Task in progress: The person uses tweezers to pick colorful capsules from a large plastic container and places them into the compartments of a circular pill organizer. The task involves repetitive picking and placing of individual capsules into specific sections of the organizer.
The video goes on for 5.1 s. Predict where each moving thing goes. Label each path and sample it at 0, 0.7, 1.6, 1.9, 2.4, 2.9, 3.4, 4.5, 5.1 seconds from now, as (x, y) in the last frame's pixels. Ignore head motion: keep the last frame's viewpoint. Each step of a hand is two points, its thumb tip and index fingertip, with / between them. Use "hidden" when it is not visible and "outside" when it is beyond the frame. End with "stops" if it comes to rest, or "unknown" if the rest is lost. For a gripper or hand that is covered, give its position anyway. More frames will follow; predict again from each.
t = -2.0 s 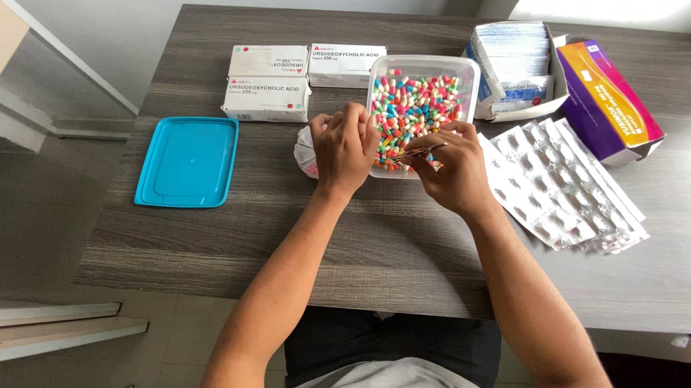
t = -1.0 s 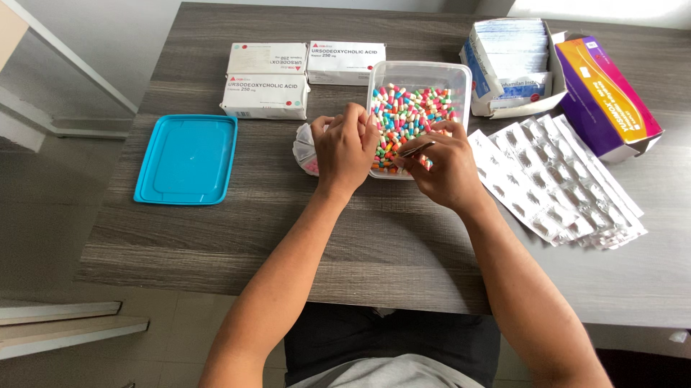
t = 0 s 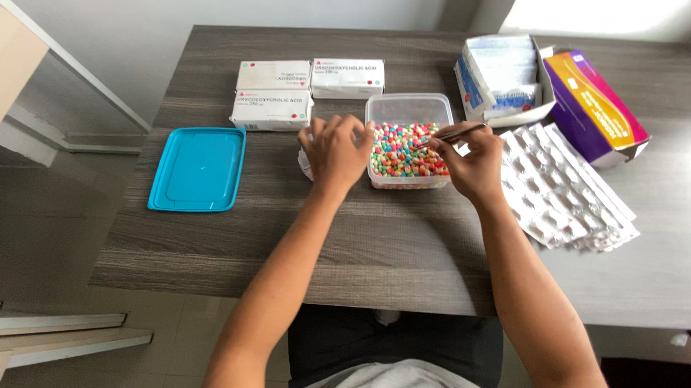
round pill organizer: (311, 161) (323, 155) (318, 152) (318, 158) (318, 158) (318, 158) (318, 158) (335, 159) (314, 139)
metal tweezers: (453, 135) (358, 143) (349, 148) (390, 128) (456, 139) (411, 147) (406, 146) (406, 145) (393, 125)
left hand: (372, 126)/(358, 139) (325, 142)/(325, 127) (326, 142)/(327, 130) (330, 135)/(325, 119) (378, 127)/(364, 139) (376, 129)/(365, 140) (368, 127)/(361, 122) (340, 150)/(311, 121) (322, 128)/(288, 99)
right hand: (429, 140)/(433, 138) (347, 155)/(356, 152) (340, 161)/(351, 158) (379, 143)/(383, 138) (430, 149)/(437, 143) (393, 159)/(397, 157) (388, 161)/(391, 159) (391, 156)/(394, 152) (375, 134)/(381, 137)

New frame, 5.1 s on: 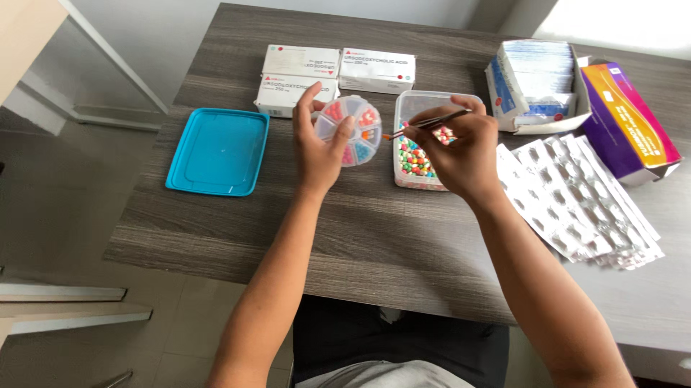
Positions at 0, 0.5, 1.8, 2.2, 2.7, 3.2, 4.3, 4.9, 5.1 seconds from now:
metal tweezers: (429, 122) (398, 122) (396, 133) (400, 131) (402, 132) (398, 122) (402, 130) (402, 118) (401, 123)
right hand: (409, 130)/(414, 134) (381, 128)/(389, 129) (378, 132)/(385, 132) (384, 129)/(391, 131) (386, 131)/(392, 134) (384, 124)/(389, 129) (384, 131)/(391, 131) (389, 120)/(390, 124) (386, 125)/(392, 128)

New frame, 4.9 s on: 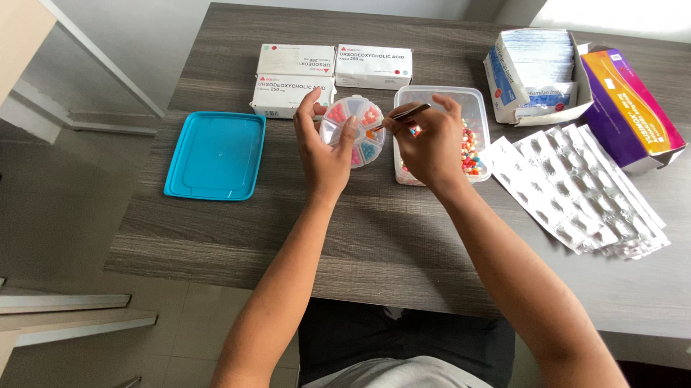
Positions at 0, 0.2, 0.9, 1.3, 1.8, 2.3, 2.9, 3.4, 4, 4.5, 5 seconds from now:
round pill organizer: (352, 130) (351, 130) (351, 131) (351, 139) (351, 140) (357, 135) (400, 123) (402, 123) (403, 124) (378, 114) (362, 120)
metal tweezers: (402, 116) (401, 121) (411, 129) (458, 138) (422, 142) (465, 121) (463, 122) (463, 121) (466, 122) (491, 124) (458, 151)
left hand: (356, 119)/(317, 90) (352, 119)/(315, 91) (351, 121)/(316, 93) (349, 124)/(323, 100) (351, 123)/(326, 97) (356, 114)/(333, 88) (397, 104)/(375, 79) (400, 108)/(379, 82) (402, 106)/(380, 81) (373, 94)/(350, 73) (358, 104)/(335, 80)
right hand: (388, 119)/(390, 122) (385, 124)/(391, 127) (393, 133)/(398, 131) (440, 145)/(444, 143) (407, 159)/(415, 153) (440, 124)/(443, 128) (440, 125)/(446, 127) (440, 124)/(448, 126) (442, 126)/(449, 127) (462, 130)/(466, 131) (438, 163)/(443, 160)

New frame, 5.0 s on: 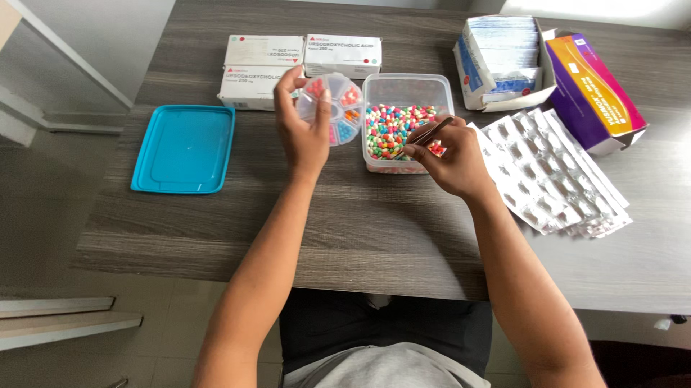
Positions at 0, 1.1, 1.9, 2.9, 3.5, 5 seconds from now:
metal tweezers: (423, 136) (436, 134) (387, 107) (388, 112) (449, 117) (422, 139)
right hand: (404, 149)/(409, 145) (413, 143)/(417, 144) (367, 105)/(373, 110) (367, 111)/(376, 115) (426, 121)/(435, 121) (403, 145)/(408, 146)

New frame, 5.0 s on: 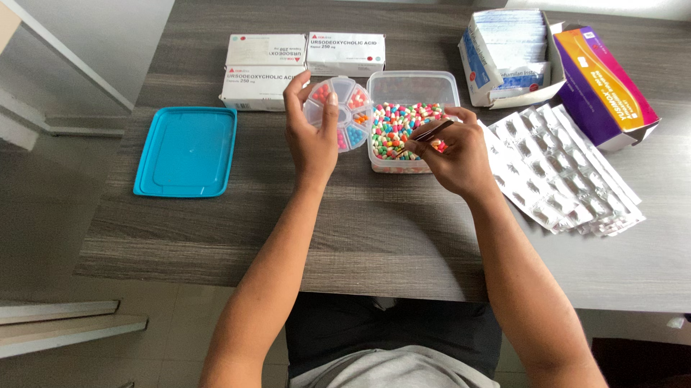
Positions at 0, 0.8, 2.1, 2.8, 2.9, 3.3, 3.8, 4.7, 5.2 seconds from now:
metal tweezers: (425, 137) (401, 98) (420, 102) (411, 137) (407, 136) (406, 136) (405, 138) (398, 101) (388, 96)
left hand: (332, 97)/(308, 73) (334, 96)/(306, 69) (333, 96)/(307, 72) (323, 95)/(296, 72) stops
right hand: (407, 143)/(412, 144) (379, 103)/(387, 107) (395, 110)/(402, 111) (394, 152)/(399, 144) (390, 152)/(395, 146) (390, 151)/(396, 147) (389, 153)/(392, 148) (376, 105)/(382, 111) (371, 98)/(380, 102)

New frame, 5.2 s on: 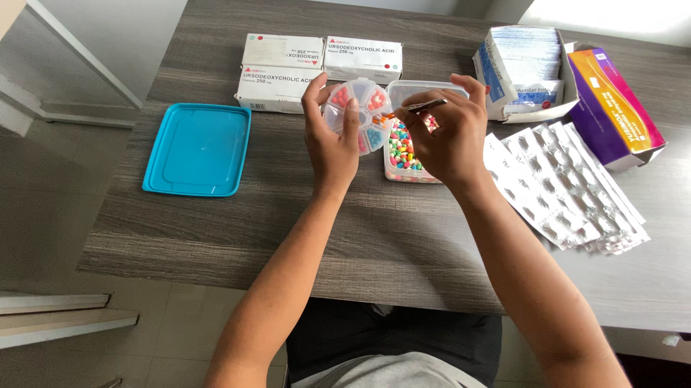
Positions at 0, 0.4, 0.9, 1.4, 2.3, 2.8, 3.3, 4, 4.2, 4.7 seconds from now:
clear plastic container of capsules: (428, 130) (428, 130) (428, 130) (428, 130) (428, 130) (428, 130) (428, 130) (434, 125) (438, 125) (439, 117)
round pill organizer: (357, 116) (358, 116) (359, 118) (352, 118) (351, 133) (336, 144) (328, 144) stops
metal tweezers: (416, 109) (416, 111) (419, 114) (475, 131) (487, 137) (493, 135) (498, 135) (517, 135) (556, 134) (459, 159)
left hand: (353, 102)/(324, 77) (351, 102)/(323, 77) (352, 105)/(325, 79) (346, 104)/(317, 79) (346, 118)/(329, 101) (334, 129)/(319, 111) (329, 112)/(313, 101) (392, 119)/(382, 126) (396, 117)/(386, 124) (398, 113)/(383, 119)
right hand: (398, 110)/(407, 115) (398, 111)/(403, 114) (403, 114)/(406, 119) (452, 138)/(457, 135) (461, 139)/(469, 136) (474, 134)/(479, 129) (478, 135)/(482, 130) (499, 131)/(502, 128) (537, 127)/(530, 131) (430, 158)/(436, 147)

